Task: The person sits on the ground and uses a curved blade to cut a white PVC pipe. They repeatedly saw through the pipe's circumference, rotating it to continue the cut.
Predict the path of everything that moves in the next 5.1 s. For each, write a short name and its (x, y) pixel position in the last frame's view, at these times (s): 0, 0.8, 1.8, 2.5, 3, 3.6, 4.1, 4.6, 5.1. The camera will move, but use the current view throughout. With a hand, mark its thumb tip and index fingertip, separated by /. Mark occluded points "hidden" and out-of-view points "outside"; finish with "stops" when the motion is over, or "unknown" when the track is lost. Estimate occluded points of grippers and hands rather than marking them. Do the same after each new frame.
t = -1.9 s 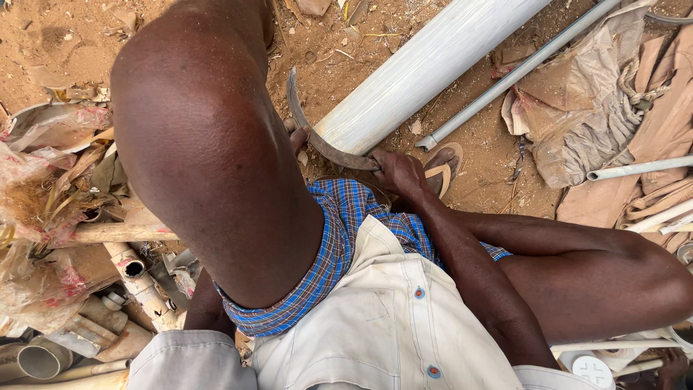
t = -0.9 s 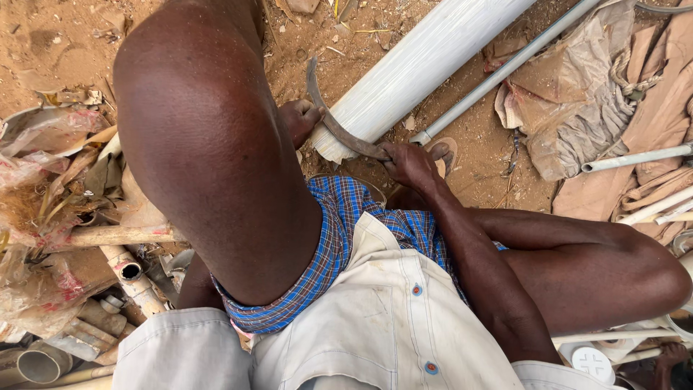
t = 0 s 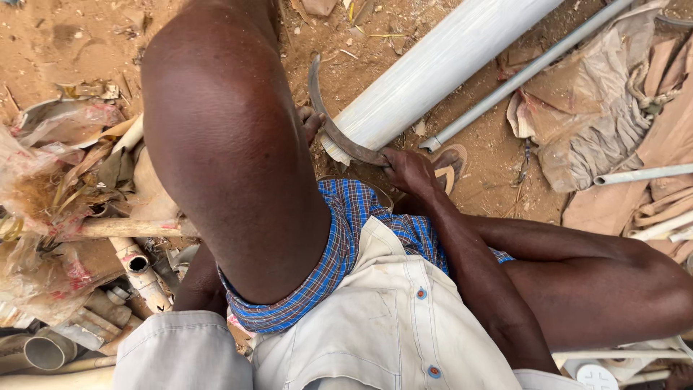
curved metal sickle: (337, 136) (325, 144) (354, 112) (347, 121) (332, 134) (336, 129) (344, 125) (396, 98) (390, 90)
left hand: (326, 107)/(326, 116) (308, 132)/(310, 141) (340, 94)/(339, 102) (336, 109)/(335, 117) (321, 125)/(319, 134) (326, 111)/(324, 121) (335, 107)/(329, 117) (283, 113)/(284, 120) (243, 201)/(245, 204)
right hand: (385, 167)/(382, 163) (379, 168)/(375, 163) (397, 147)/(391, 138) (395, 152)/(386, 142) (385, 162)/(380, 154) (388, 160)/(378, 151) (394, 153)/(385, 146) (403, 133)/(401, 134) (397, 134)/(394, 133)

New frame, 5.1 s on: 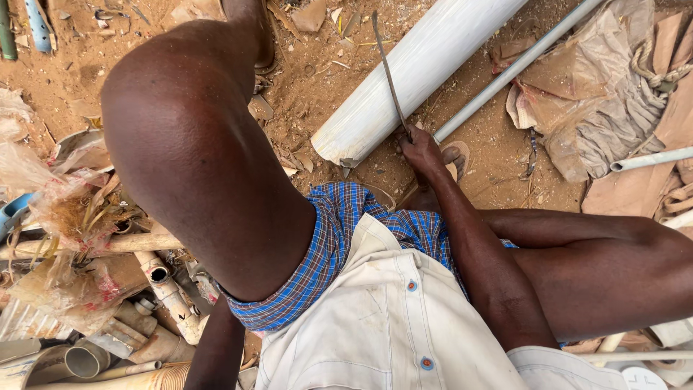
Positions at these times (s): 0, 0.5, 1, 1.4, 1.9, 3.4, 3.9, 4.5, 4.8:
curved metal sickle: (394, 97) (396, 99) (396, 100) (392, 96) (399, 100) (390, 94) (404, 92) (540, 53) (604, 43)
large white PVC pipe: (412, 71) (412, 71) (412, 71) (412, 71) (412, 71) (417, 70) (416, 68) (458, 43) (481, 35)
left hand: (252, 202)/(254, 205) (250, 223)/(250, 225) (221, 182)/(217, 182) (241, 145)/(235, 144) (223, 133)/(214, 129) (314, 111)/(317, 127) (312, 109)/(315, 125) (315, 87)/(325, 95) (326, 98)/(352, 87)
right hand: (401, 140)/(399, 139) (402, 140)/(396, 137) (402, 139)/(399, 135) (401, 137)/(398, 138) (403, 137)/(398, 133) (403, 137)/(401, 132) (404, 133)/(398, 134) (466, 97)/(452, 102) (498, 97)/(482, 101)

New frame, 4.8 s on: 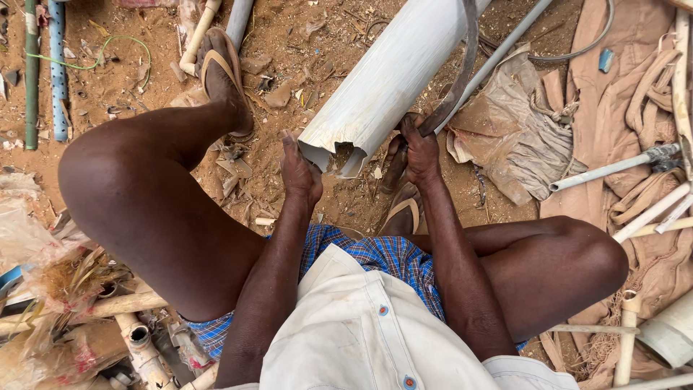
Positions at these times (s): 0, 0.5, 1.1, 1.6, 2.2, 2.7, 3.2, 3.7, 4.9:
curved metal sickle: (466, 70) (466, 66) (462, 56) (461, 57) (469, 40) (454, 28) (456, 16) (400, 58) (440, 29)
large white PVC pipe: (388, 78) (412, 70) (434, 67) (424, 68) (425, 68) (434, 55) (431, 50) (427, 54) (443, 39)
left hand: (280, 134)/(304, 128) (312, 126)/(345, 115) (317, 122)/(351, 123) (300, 133)/(340, 119) (333, 136)/(351, 113) (335, 136)/(355, 117) (334, 135)/(364, 124) (331, 131)/(360, 121) (341, 128)/(368, 123)
right hand: (407, 117)/(399, 123) (439, 106)/(434, 115) (480, 124)/(479, 117) (477, 113)/(477, 97) (485, 89)/(485, 77) (464, 78)/(486, 42) (468, 81)/(495, 40) (436, 96)/(456, 50) (451, 102)/(483, 66)

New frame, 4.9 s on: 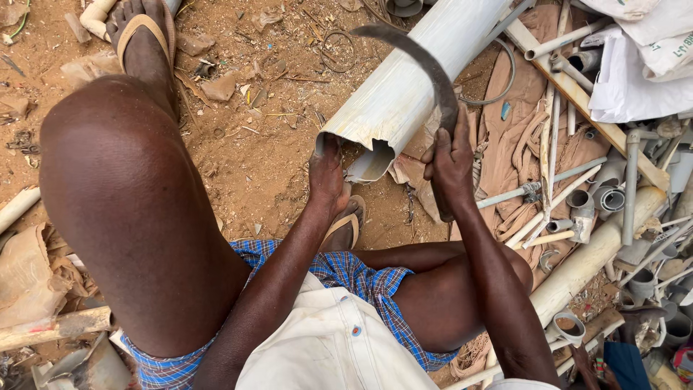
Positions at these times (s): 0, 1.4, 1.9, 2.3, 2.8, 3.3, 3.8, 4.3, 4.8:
curved metal sickle: (433, 69) (443, 76) (430, 79) (383, 134) (389, 128) (388, 133) (392, 128) (407, 114) (399, 114)
large white PVC pipe: (414, 76) (427, 87) (424, 88) (428, 91) (424, 94) (422, 97) stops
left hand: (326, 139)/(341, 138) (347, 147)/(351, 128) (352, 151)/(352, 130) (349, 147)/(352, 127) (348, 148)/(350, 128) (349, 148)/(348, 128) (348, 148)/(349, 130) (347, 149)/(347, 128) (347, 149)/(343, 127)
right hand: (437, 132)/(460, 107) (451, 134)/(473, 108) (436, 136)/(454, 111) (405, 171)/(421, 143) (404, 176)/(422, 150) (406, 178)/(423, 153) (407, 180)/(424, 157) (411, 174)/(428, 151) (406, 172)/(424, 150)

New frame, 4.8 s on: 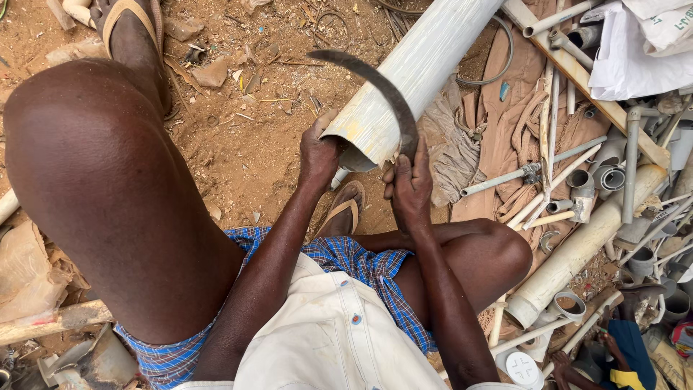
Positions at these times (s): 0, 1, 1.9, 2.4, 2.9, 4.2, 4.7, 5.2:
curved metal sickle: (394, 97) (365, 124) (382, 100) (382, 104) (361, 131) (353, 131) (375, 103) (354, 121)
left hand: (340, 134)/(337, 112) (330, 131)/(336, 111) (330, 134)/(334, 112) (332, 132)/(336, 113) (331, 132)/(339, 116) (329, 134)/(338, 126) (329, 130)/(331, 112) (331, 129)/(332, 112)
right hand: (400, 158)/(419, 135) (380, 171)/(397, 143) (394, 164)/(410, 139) (392, 161)/(410, 136) (381, 172)/(394, 142) (377, 172)/(385, 144) (392, 163)/(407, 135) (382, 170)/(386, 147)

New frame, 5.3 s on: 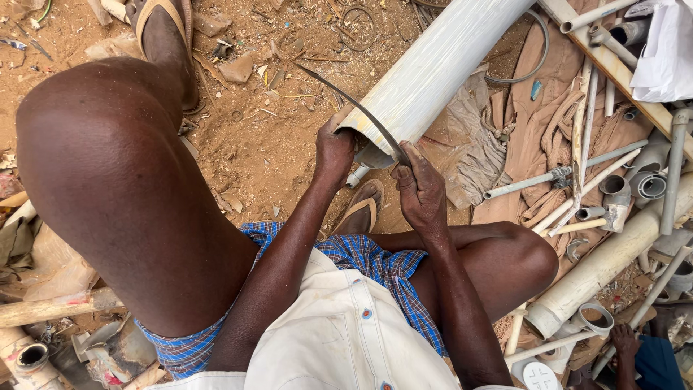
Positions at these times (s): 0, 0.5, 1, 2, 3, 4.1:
curved metal sickle: (371, 119) (370, 122) (367, 125) (366, 133) (374, 128) (378, 126)

